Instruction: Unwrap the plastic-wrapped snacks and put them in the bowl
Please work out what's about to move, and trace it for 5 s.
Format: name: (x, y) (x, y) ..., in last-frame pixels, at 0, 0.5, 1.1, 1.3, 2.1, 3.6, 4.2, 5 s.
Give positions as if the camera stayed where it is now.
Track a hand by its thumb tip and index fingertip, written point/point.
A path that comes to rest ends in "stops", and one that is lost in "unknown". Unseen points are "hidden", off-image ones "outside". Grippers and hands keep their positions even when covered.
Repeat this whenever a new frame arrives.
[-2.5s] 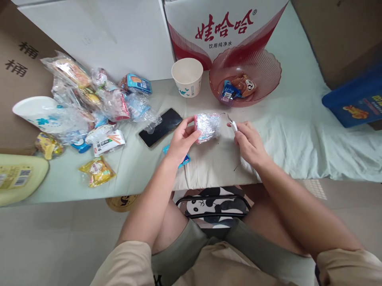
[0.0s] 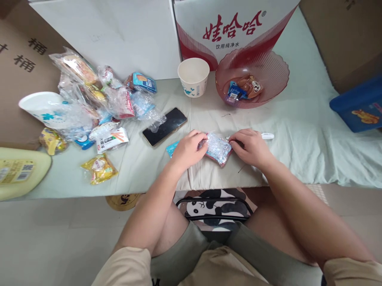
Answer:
pink and blue snack packets: (217, 148) (216, 148) (216, 148) (216, 148) (216, 149) (216, 141) (214, 152) (209, 143)
clear plastic wrap: (217, 148) (217, 148) (216, 148) (216, 148) (216, 149) (207, 140) (206, 147) (202, 140)
left hand: (205, 144)/(208, 142) (205, 144)/(209, 142) (204, 144)/(208, 142) (204, 143)/(208, 142) (205, 146)/(209, 144) (198, 139)/(199, 129) (195, 143)/(197, 143) (181, 138)/(182, 135)
right hand: (231, 142)/(228, 145) (229, 142)/(226, 143) (226, 146)/(223, 145) (226, 147)/(223, 145) (227, 147)/(222, 146) (231, 140)/(224, 131) (222, 145)/(219, 142) (220, 146)/(218, 146)

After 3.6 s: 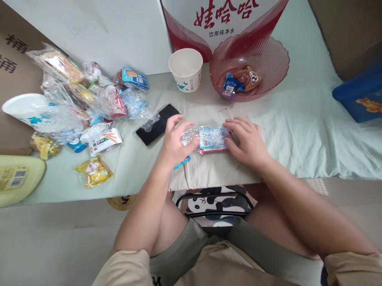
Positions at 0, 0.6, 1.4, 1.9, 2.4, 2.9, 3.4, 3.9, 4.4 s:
pink and blue snack packets: (213, 139) (209, 150) (204, 141) (201, 134) (198, 132) stops
clear plastic wrap: (203, 137) (202, 146) (197, 139) (190, 135) (194, 137) (192, 134) stops
left hand: (194, 137)/(194, 127) (189, 142)/(192, 142) (174, 137)/(175, 134) (161, 134)/(166, 136) (185, 145)/(190, 136) (193, 147)/(198, 148) (187, 147)/(191, 150) (190, 145)/(192, 148) (191, 146)/(193, 149)
right hand: (227, 137)/(221, 127) (218, 142)/(215, 140) (216, 144)/(215, 144) (216, 148)/(212, 141) (222, 145)/(203, 139) (215, 149)/(202, 139) (216, 148)/(205, 140) (212, 149)/(208, 146) (212, 149)/(209, 149)

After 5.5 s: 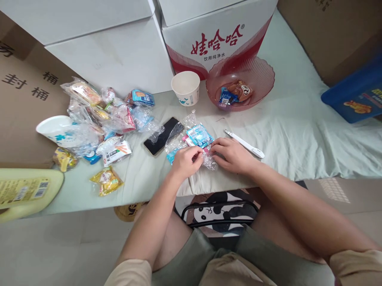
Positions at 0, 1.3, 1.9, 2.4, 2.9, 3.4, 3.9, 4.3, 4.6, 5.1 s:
pink and blue snack packets: (200, 138) (205, 142) (206, 144) (207, 147) (209, 151) (207, 151) (215, 143) (218, 136) (217, 132) (261, 87)
clear plastic wrap: (192, 139) (204, 144) (205, 146) (207, 155) (202, 170) (200, 173) (206, 162) (212, 157) (211, 157) (215, 159)
left hand: (200, 155)/(202, 157) (188, 157)/(190, 155) (182, 160)/(183, 160) (189, 150)/(190, 147) (202, 166)/(203, 148) (199, 162)/(207, 146) (211, 153)/(207, 138) (196, 147)/(198, 142) (191, 149)/(192, 150) (191, 152)/(191, 155)
right hand: (213, 156)/(210, 155) (228, 147)/(229, 147) (229, 143)/(229, 146) (230, 143)/(232, 152) (224, 157)/(220, 143) (212, 158)/(205, 148) (218, 151)/(211, 140) (221, 141)/(216, 135) (220, 135)/(218, 132) (269, 83)/(266, 94)

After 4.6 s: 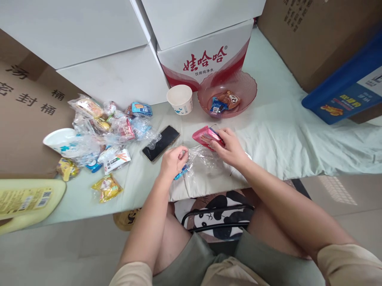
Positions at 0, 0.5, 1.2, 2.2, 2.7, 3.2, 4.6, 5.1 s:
pink and blue snack packets: (208, 137) (241, 98) (235, 98) (238, 94) (231, 100) stops
clear plastic wrap: (205, 161) (209, 162) (209, 160) (208, 160) (207, 161) (196, 154) (199, 137) (198, 142)
left hand: (186, 154)/(188, 155) (186, 157)/(187, 159) (188, 159)/(190, 160) (187, 159)/(189, 160) (187, 158)/(188, 159) (196, 170)/(193, 154) (184, 155)/(187, 157) (183, 157)/(188, 156)
right hand: (211, 140)/(210, 138) (247, 95)/(248, 103) (236, 92)/(238, 100) (244, 91)/(244, 97) (241, 105)/(249, 87) (205, 166)/(200, 148) (219, 140)/(222, 145) (217, 144)/(218, 147)

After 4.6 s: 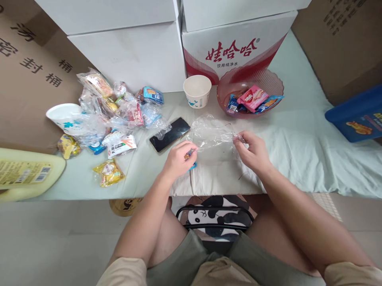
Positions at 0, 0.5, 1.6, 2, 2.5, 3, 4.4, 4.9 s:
clear plastic wrap: (214, 133) (212, 139) (210, 141) (209, 137) (205, 138) (212, 138) (208, 139) (211, 141)
left hand: (195, 151)/(198, 153) (193, 152)/(198, 151) (199, 157)/(204, 158) (189, 147)/(191, 145) (174, 138)/(175, 139) (188, 148)/(183, 138) (177, 141)/(175, 134) (189, 145)/(191, 149)
right hand: (236, 140)/(237, 146) (232, 144)/(232, 147) (227, 146)/(228, 150) (229, 145)/(230, 149) (223, 152)/(222, 135) (238, 140)/(238, 130) (217, 161)/(209, 153) (217, 153)/(211, 148)

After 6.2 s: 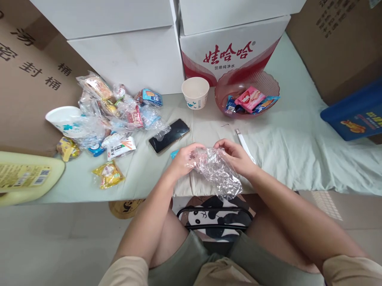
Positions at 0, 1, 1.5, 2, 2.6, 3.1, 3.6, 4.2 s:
clear plastic wrap: (217, 169) (221, 165) (219, 169) (220, 165) (208, 158) stops
left hand: (206, 156)/(206, 152) (197, 146)/(198, 145) (206, 154)/(204, 152) (187, 138)/(198, 148) (199, 149)/(192, 136) (204, 154)/(203, 151) (200, 147)/(196, 143) (204, 152)/(202, 150)
right hand: (213, 151)/(215, 151) (222, 144)/(226, 143) (216, 151)/(218, 151) (224, 142)/(219, 143) (214, 156)/(216, 134) (213, 154)/(215, 149) (213, 152)/(216, 155) (213, 155)/(215, 161)

